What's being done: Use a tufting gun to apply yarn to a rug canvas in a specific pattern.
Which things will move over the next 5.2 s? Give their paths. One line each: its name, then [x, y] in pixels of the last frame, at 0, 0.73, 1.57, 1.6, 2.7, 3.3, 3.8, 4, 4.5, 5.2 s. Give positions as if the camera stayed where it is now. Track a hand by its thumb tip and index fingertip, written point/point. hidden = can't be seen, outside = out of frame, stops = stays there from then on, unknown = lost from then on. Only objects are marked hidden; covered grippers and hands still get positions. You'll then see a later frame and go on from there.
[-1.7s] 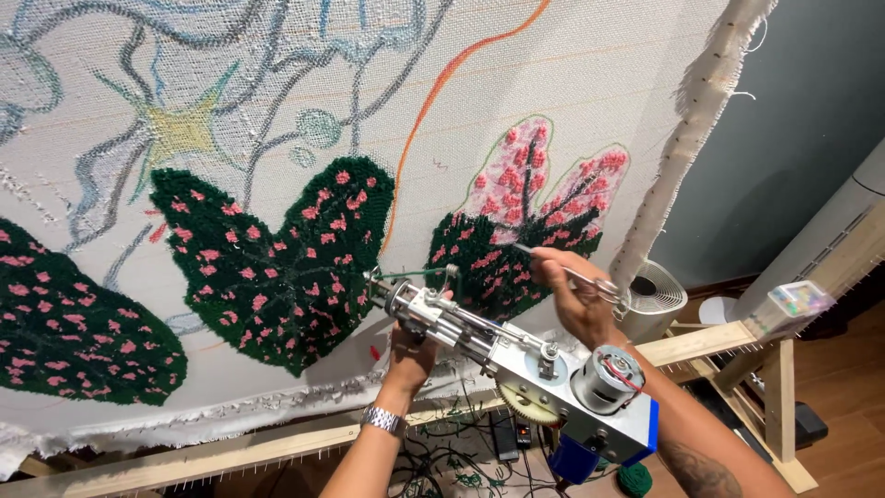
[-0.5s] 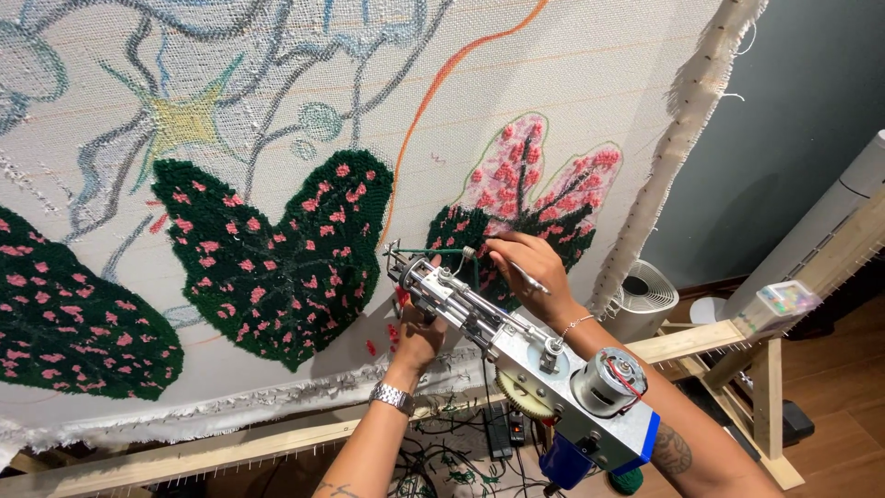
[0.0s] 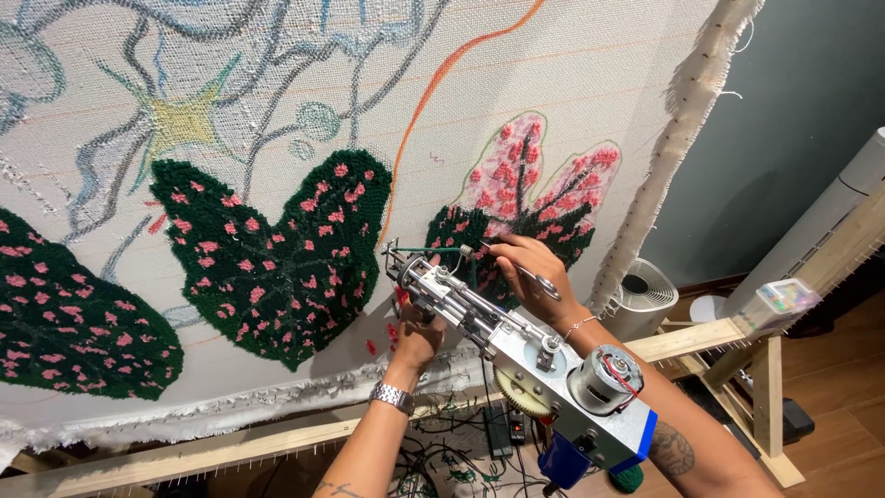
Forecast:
left hand: [452, 307]/[442, 271] [449, 311]/[431, 260] [450, 307]/[443, 289] [451, 306]/[442, 282] [454, 306]/[434, 265] [452, 312]/[438, 268] [454, 306]/[447, 305] [453, 304]/[447, 309] [452, 308]/[447, 309] [447, 315]/[441, 289]

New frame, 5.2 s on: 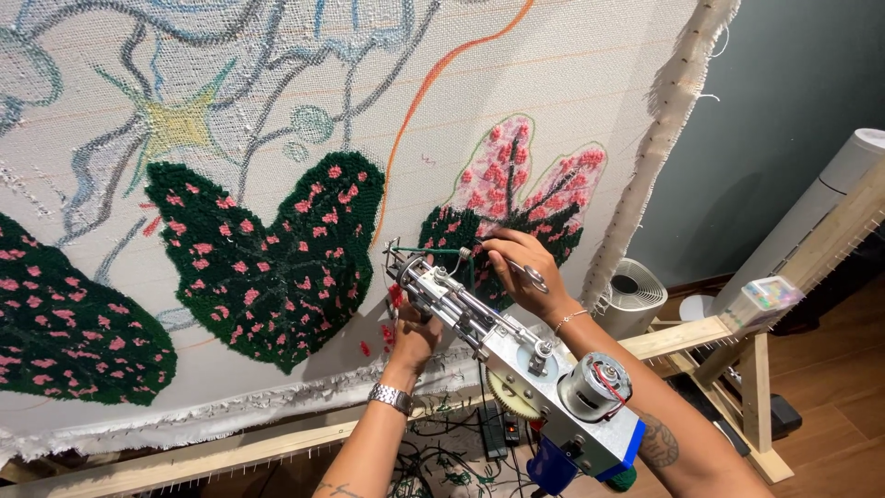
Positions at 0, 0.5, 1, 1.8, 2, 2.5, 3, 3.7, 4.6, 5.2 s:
left hand: [444, 314]/[437, 289] [449, 304]/[444, 293] [448, 305]/[443, 305] [448, 312]/[434, 269] [450, 309]/[432, 266] [442, 314]/[442, 308] [444, 312]/[444, 300] [449, 308]/[448, 302] [446, 312]/[444, 299] [448, 309]/[435, 282]

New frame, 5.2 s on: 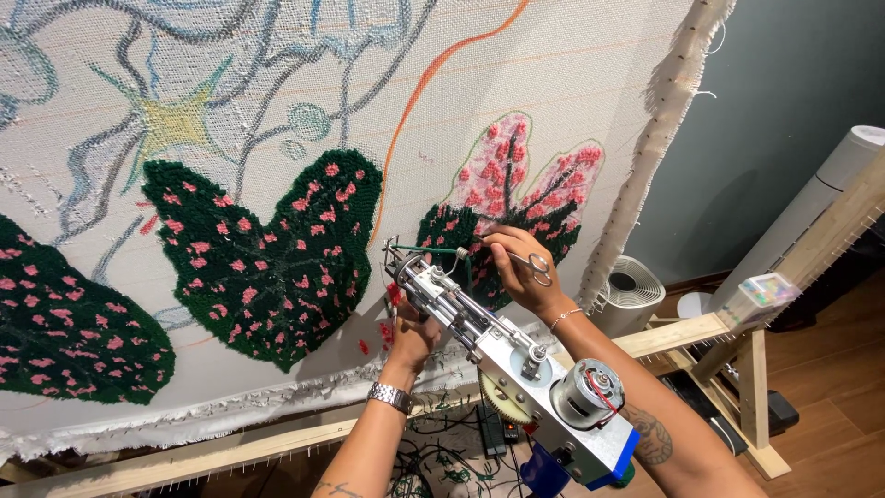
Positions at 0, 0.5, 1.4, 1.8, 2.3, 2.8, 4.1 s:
silver and blue tufting gun: [524, 378] [526, 379] [524, 380] [521, 380] [523, 382] [520, 383] [472, 316]
left hand: [447, 306]/[434, 280] [450, 306]/[447, 295] [448, 304]/[440, 277] [449, 305]/[427, 263] [447, 307]/[442, 288] [437, 313]/[431, 292] [384, 328]/[380, 315]
right hand: [494, 247]/[488, 240] [492, 246]/[486, 239] [492, 244]/[486, 238] [494, 246]/[487, 240] [496, 246]/[490, 239] [523, 278]/[520, 279] [533, 400]/[528, 381]

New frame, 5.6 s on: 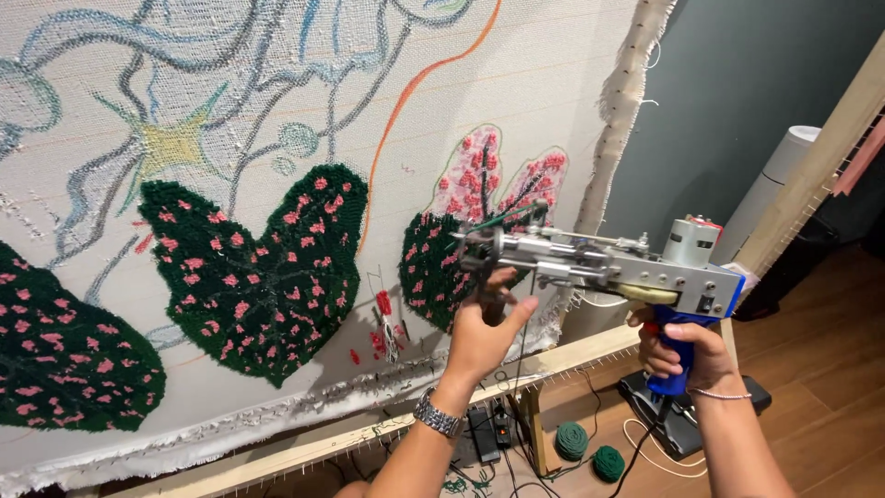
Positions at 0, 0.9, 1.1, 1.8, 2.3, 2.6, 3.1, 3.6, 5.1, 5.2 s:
silver and blue tufting gun: [622, 273] [639, 254] [638, 249] [639, 238] [639, 240] [631, 244] [599, 252] [589, 251] [610, 257] [612, 257]
left hand: [531, 304]/[514, 278] [518, 215]/[517, 201] [514, 212]/[513, 201] [477, 197]/[473, 199] [465, 218]/[467, 212] [480, 219]/[487, 202] [475, 224]/[478, 211] [468, 221]/[471, 203] [460, 206]/[457, 199] [463, 211]/[458, 203]
right hand: [675, 329]/[641, 328] [674, 311]/[630, 293] [675, 307]/[634, 292] [677, 300]/[630, 281] [679, 304]/[632, 283] [678, 305]/[625, 283] [651, 313]/[601, 295] [642, 316]/[593, 299] [673, 317]/[624, 302] [673, 320]/[623, 303]

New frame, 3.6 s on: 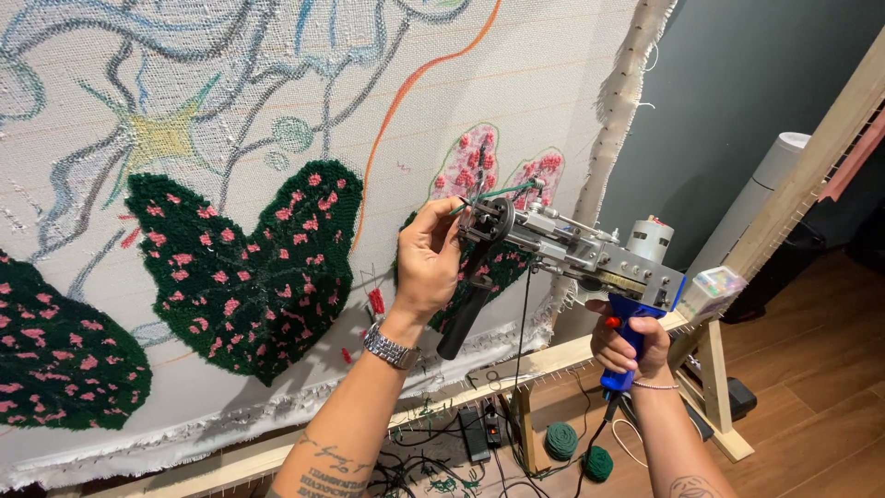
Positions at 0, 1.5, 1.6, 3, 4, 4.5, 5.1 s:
silver and blue tufting gun: [584, 256] [604, 262] [606, 262] [595, 259] [612, 292] [597, 298] [591, 295]
left hand: [464, 224]/[467, 206] [457, 209]/[453, 202] [459, 214]/[454, 206] [528, 279]/[534, 284] [531, 305]/[526, 298] [519, 309]/[513, 310] [516, 308]/[512, 309]
right hand: [635, 322]/[587, 304] [666, 323]/[617, 307] [666, 326]/[616, 308] [671, 319]/[644, 314] [648, 356]/[651, 352] [628, 365]/[628, 352] [623, 363]/[624, 354]

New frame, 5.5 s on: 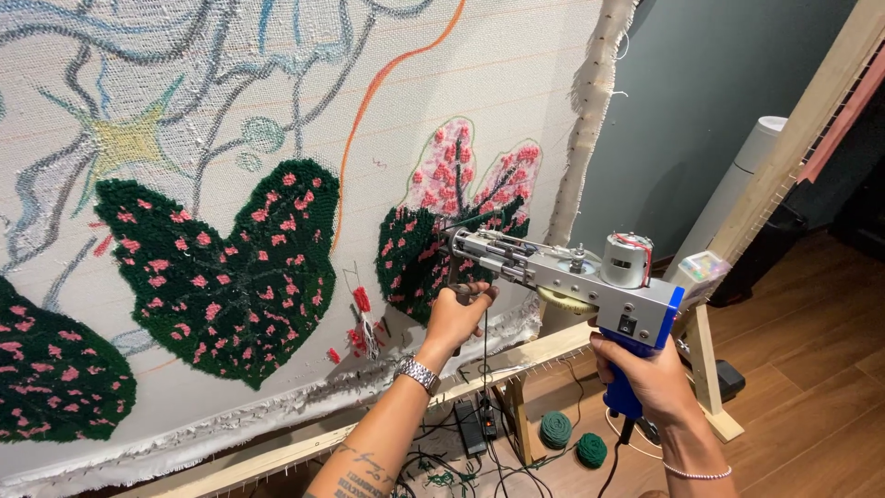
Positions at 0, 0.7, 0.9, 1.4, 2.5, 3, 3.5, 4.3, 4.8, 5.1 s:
silver and blue tufting gun: [561, 279] [542, 277] [535, 281] [525, 284] [565, 289] [577, 281] [578, 267] [564, 278] [558, 275] [548, 270]
left hand: [496, 291]/[489, 295] [480, 280]/[480, 282] [473, 275]/[476, 275] [465, 270]/[465, 280] [485, 281]/[487, 268] [506, 283]/[508, 273] [511, 265]/[518, 268] [493, 297]/[502, 300] [501, 289]/[501, 296] [497, 280]/[497, 281]
right hand: [596, 341]/[597, 328] [569, 342]/[576, 342] [558, 345]/[564, 342] [544, 354]/[547, 349] [593, 357]/[595, 345] [608, 353]/[609, 336] [614, 345]/[615, 328] [593, 338]/[592, 334] [588, 335]/[590, 333] [577, 332]/[581, 331]

